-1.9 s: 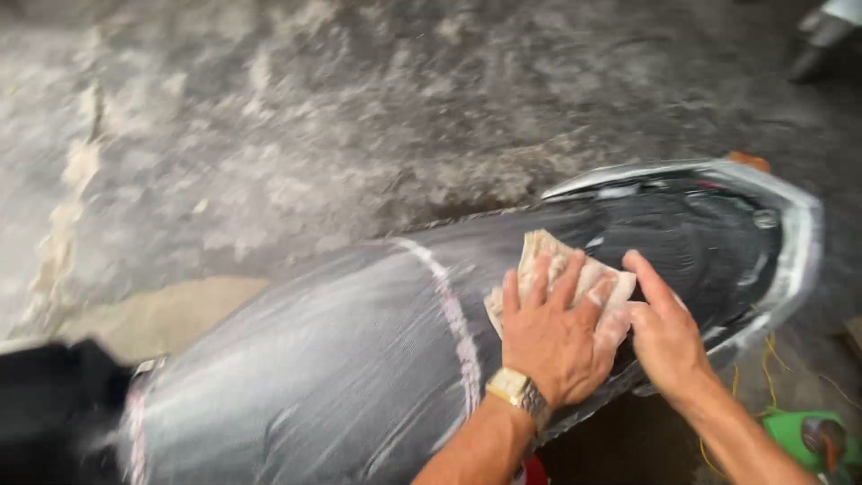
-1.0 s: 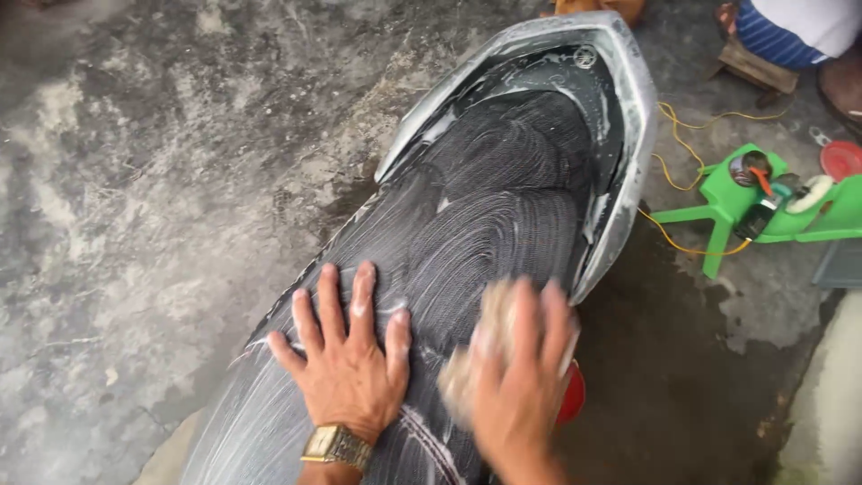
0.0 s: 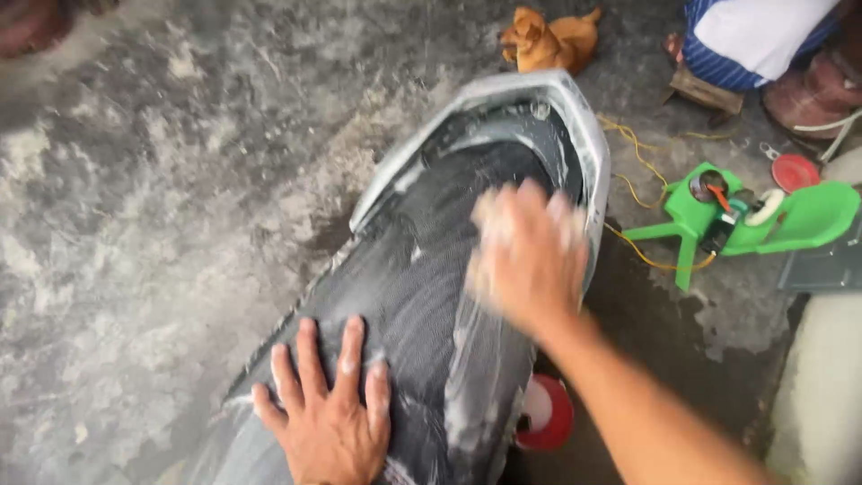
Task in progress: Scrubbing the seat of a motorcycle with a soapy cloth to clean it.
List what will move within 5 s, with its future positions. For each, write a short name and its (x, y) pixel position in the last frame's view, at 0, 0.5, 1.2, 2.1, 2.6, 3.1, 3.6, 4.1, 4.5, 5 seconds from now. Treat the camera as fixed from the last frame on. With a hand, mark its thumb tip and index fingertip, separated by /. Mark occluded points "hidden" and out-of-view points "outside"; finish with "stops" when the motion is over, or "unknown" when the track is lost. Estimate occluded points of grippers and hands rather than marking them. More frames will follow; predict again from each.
soapy beige cloth: (523, 247) (509, 283) (523, 217) (390, 304) (449, 205) (500, 206) (518, 205) (469, 438) (488, 381) (448, 475)
left hand: (381, 370)/(354, 327) (382, 368)/(351, 326) (380, 367)/(349, 327) (347, 381)/(290, 345) (338, 389)/(292, 345) (332, 383)/(311, 340) (327, 384)/(308, 338) (328, 382)/(308, 339) (371, 438)/(322, 399) outside
right hand: (485, 265)/(497, 212) (478, 281)/(501, 222) (496, 216)/(515, 170) (371, 333)/(334, 303) (424, 234)/(390, 230) (489, 228)/(480, 190) (490, 227)/(488, 182) (448, 472)/(424, 446) (457, 394)/(453, 351) outside/(395, 468)

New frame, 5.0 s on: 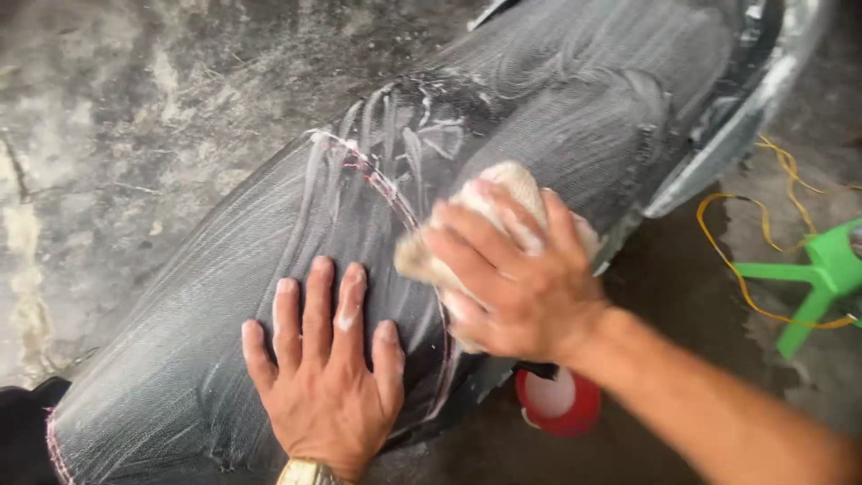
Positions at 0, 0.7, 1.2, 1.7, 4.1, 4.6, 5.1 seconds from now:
soapy beige cloth: (492, 249) (599, 176) hidden hidden (702, 129) outside (675, 178)
left hand: (386, 324)/(353, 268) (373, 337)/(355, 297) (377, 329)/(349, 278) (345, 310)/(297, 256) unknown
right hand: (457, 272)/(438, 214) (570, 183)/(567, 150) unknown

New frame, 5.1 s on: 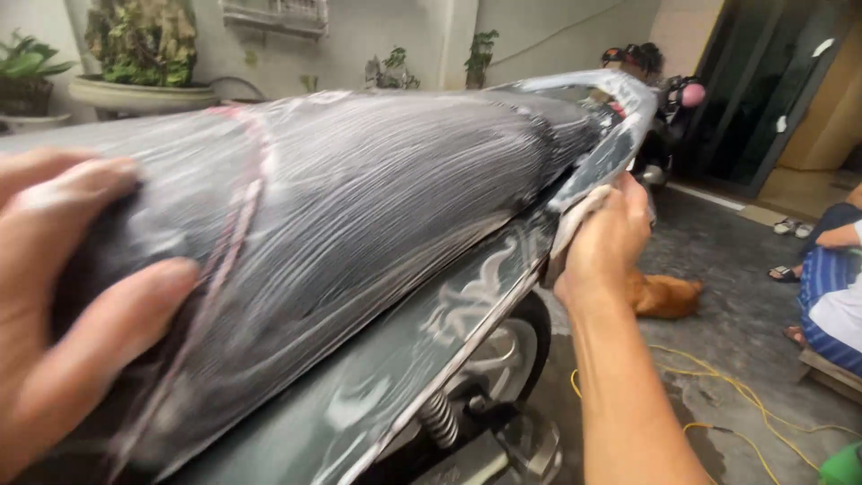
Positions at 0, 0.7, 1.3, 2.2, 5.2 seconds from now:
soapy beige cloth: (579, 226) (393, 375) outside outside outside
left hand: (171, 284)/(133, 171) outside outside outside outside
right hand: (603, 194)/(609, 160) (398, 359)/(413, 320) outside (56, 359)/(76, 228) unknown

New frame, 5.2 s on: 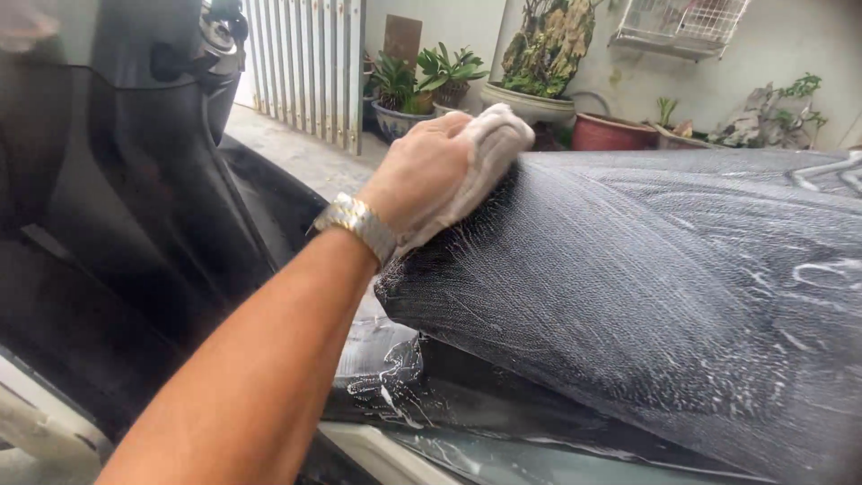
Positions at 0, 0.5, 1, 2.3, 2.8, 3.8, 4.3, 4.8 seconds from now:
soapy beige cloth: (478, 164) (378, 216) (430, 344) outside outside outside outside outside
left hand: (522, 165)/(499, 160) (393, 215)/(423, 223) (423, 339)/(361, 307) outside/(851, 252) outside/(785, 305) (786, 402)/(778, 303) unknown

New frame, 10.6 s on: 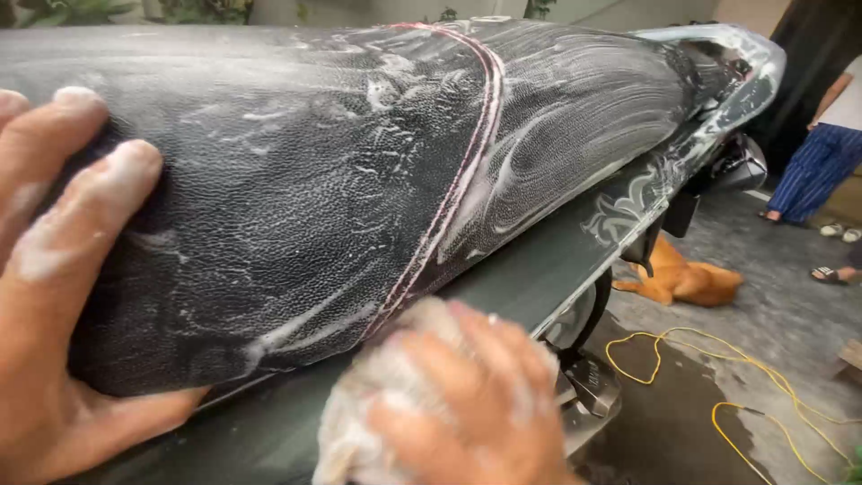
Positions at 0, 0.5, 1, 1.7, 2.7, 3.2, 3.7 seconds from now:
soapy beige cloth: (418, 391) (413, 395) (444, 359) (359, 347) (246, 363) (330, 258) (322, 185)
right hand: (351, 430)/(380, 403) (425, 339)/(454, 350) (406, 380)/(399, 375) (306, 417)/(281, 398) (231, 451)/(139, 361) (311, 306)/(271, 214) (265, 194)/(231, 100)

